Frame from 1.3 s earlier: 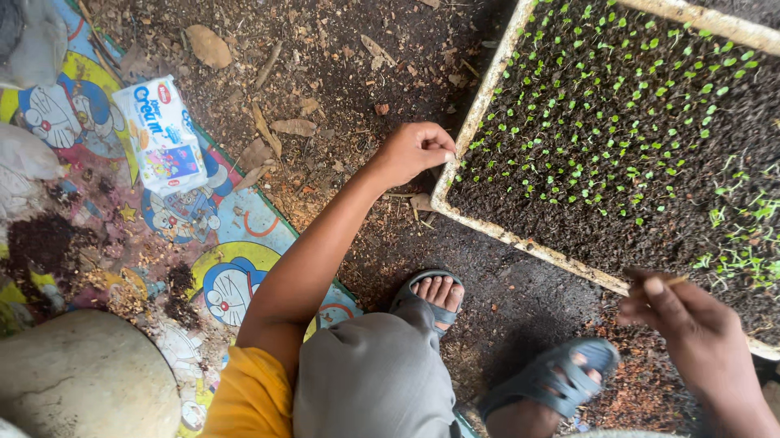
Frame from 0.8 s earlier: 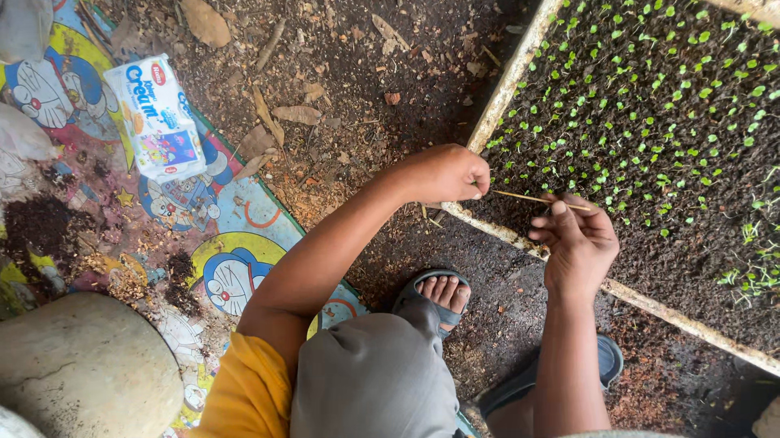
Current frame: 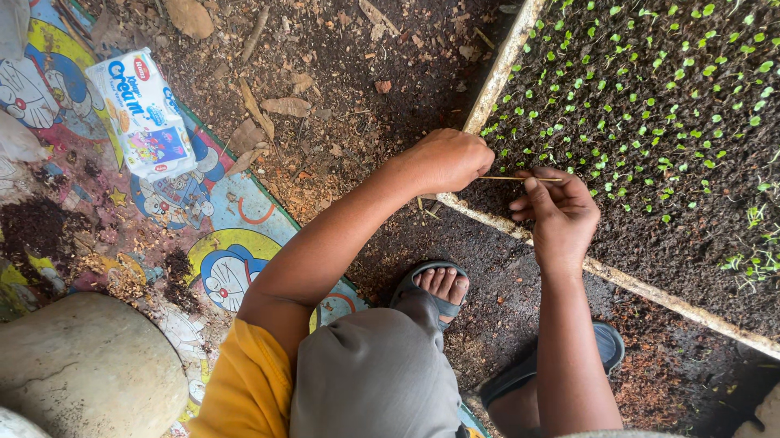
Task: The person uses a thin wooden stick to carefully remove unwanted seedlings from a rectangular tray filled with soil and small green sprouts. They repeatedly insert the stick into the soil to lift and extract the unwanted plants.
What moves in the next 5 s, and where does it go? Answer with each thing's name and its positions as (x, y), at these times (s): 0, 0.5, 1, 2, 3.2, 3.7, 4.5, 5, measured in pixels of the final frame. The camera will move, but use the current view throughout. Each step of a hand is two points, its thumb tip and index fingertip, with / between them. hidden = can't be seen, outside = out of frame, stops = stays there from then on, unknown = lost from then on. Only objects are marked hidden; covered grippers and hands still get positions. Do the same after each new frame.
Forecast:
thin wooden stick: (522, 179) (523, 178) (512, 181) outside outside outside outside (665, 298)
small green seedling: hidden hidden hidden hidden hidden hidden (743, 267) (617, 229)
left hand: (476, 171)/(477, 177) (475, 168)/(478, 173) (484, 154)/(490, 161) (563, 192)/(551, 194) (752, 128)/(759, 146) outside (754, 288)/(756, 250) (612, 219)/(615, 217)
right hand: (532, 179)/(537, 172) (538, 177)/(542, 172) (521, 183)/(520, 175) outside outside outside (734, 284)/(746, 275) (632, 291)/(638, 280)

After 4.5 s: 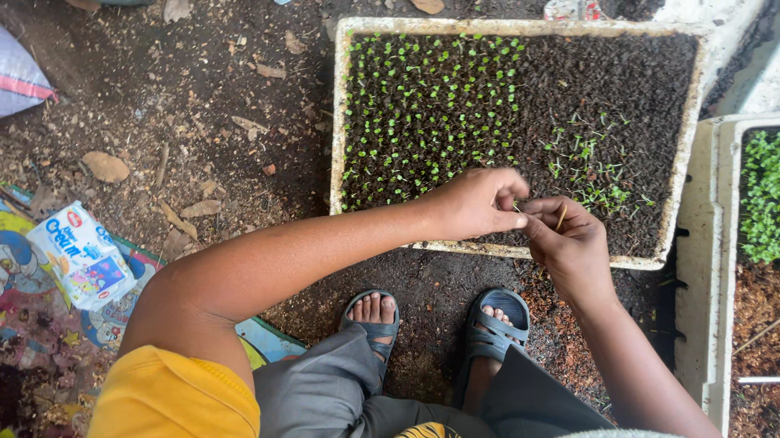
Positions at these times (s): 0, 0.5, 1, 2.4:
thin wooden stick: (561, 217) (495, 251) (446, 208) (394, 190)
small green seedling: (517, 207) (443, 213) hidden hidden
left hand: (524, 218)/(523, 192) (435, 207)/(438, 205) (332, 198)/(337, 203) (361, 197)/(359, 206)
right hand: (520, 221)/(525, 212) (471, 254)/(477, 244) (442, 197)/(434, 211) (396, 186)/(398, 182)

